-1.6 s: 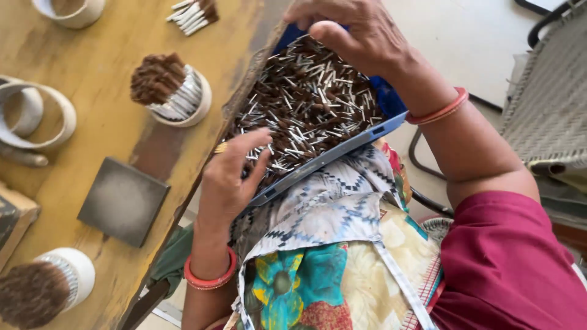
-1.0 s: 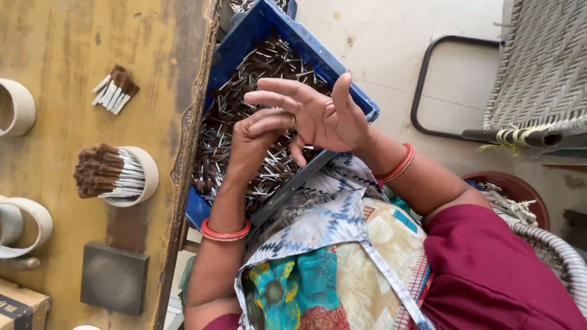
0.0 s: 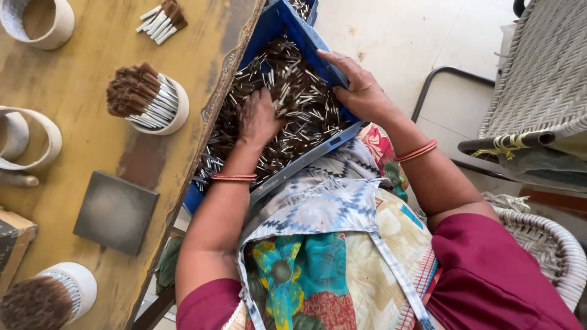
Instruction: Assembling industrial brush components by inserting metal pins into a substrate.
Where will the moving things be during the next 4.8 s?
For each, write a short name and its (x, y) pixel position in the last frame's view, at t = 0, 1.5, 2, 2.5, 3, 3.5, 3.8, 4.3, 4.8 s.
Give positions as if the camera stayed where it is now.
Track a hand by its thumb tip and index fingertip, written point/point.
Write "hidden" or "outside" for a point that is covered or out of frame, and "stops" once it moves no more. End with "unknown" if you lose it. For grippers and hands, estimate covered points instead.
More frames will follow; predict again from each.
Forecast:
handful of brown-bristled brush tips: hidden (264, 112) (272, 107) (263, 112) (262, 114) (254, 115) (246, 116) (254, 113) (257, 115)
left hand: (285, 123)/(267, 94) (276, 111)/(275, 106) (287, 119)/(272, 97) (253, 90)/(272, 91) (282, 119)/(281, 98) (263, 105)/(261, 97) (239, 93)/(239, 89) (242, 93)/(258, 92) (275, 109)/(268, 97)
right hand: (340, 92)/(321, 50) (274, 98)/(269, 92) (270, 116)/(261, 88) (267, 123)/(263, 110) (263, 145)/(237, 100) (265, 110)/(255, 104) (263, 119)/(236, 117) (255, 138)/(252, 123) (265, 146)/(245, 100)

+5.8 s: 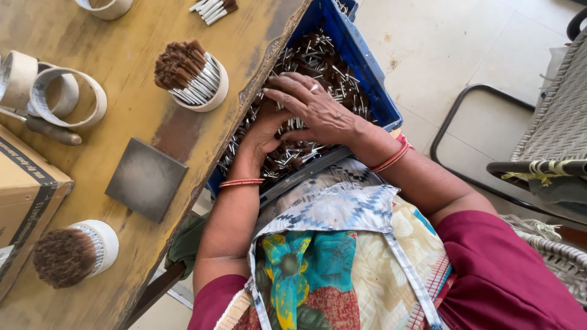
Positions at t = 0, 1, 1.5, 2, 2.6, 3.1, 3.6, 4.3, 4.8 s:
handful of brown-bristled brush tips: (283, 115) (275, 111) (271, 114) (276, 115) (264, 116) (271, 111) (281, 116) (272, 97) (286, 107)
left hand: (296, 107)/(293, 88) (281, 96)/(282, 90) (280, 104)/(281, 95) (280, 100)/(284, 95) (259, 101)/(265, 100) (272, 94)/(280, 87) (298, 112)/(299, 90) (276, 84)/(283, 77) (294, 97)/(296, 85)
right hand: (281, 139)/(266, 93) (293, 109)/(287, 99) (298, 100)/(286, 87) (294, 114)/(280, 83) (289, 150)/(276, 142) (280, 138)/(274, 110) (282, 138)/(259, 86) (288, 110)/(280, 106) (299, 91)/(297, 89)

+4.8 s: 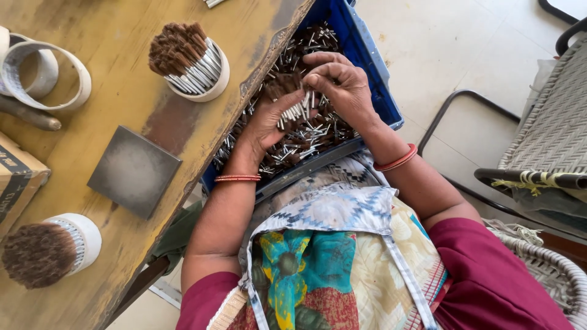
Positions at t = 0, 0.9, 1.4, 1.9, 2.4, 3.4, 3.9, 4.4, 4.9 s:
handful of brown-bristled brush tips: (289, 101) (269, 108) (266, 108) (261, 118) (253, 116) (260, 127) (257, 122) (271, 124) (267, 129)
left hand: (299, 92)/(301, 79) (266, 88)/(266, 80) (269, 96)/(270, 86) (280, 112)/(278, 92) (258, 102)/(259, 97) (278, 126)/(274, 107) (258, 105)/(266, 101) (283, 117)/(280, 97) (284, 127)/(282, 107)
right hand: (305, 86)/(302, 83) (284, 111)/(279, 102) (281, 96)/(277, 92) (270, 141)/(254, 91) (283, 134)/(271, 125) (283, 152)/(255, 111) (279, 150)/(274, 145) (277, 134)/(270, 94) (282, 151)/(258, 110)

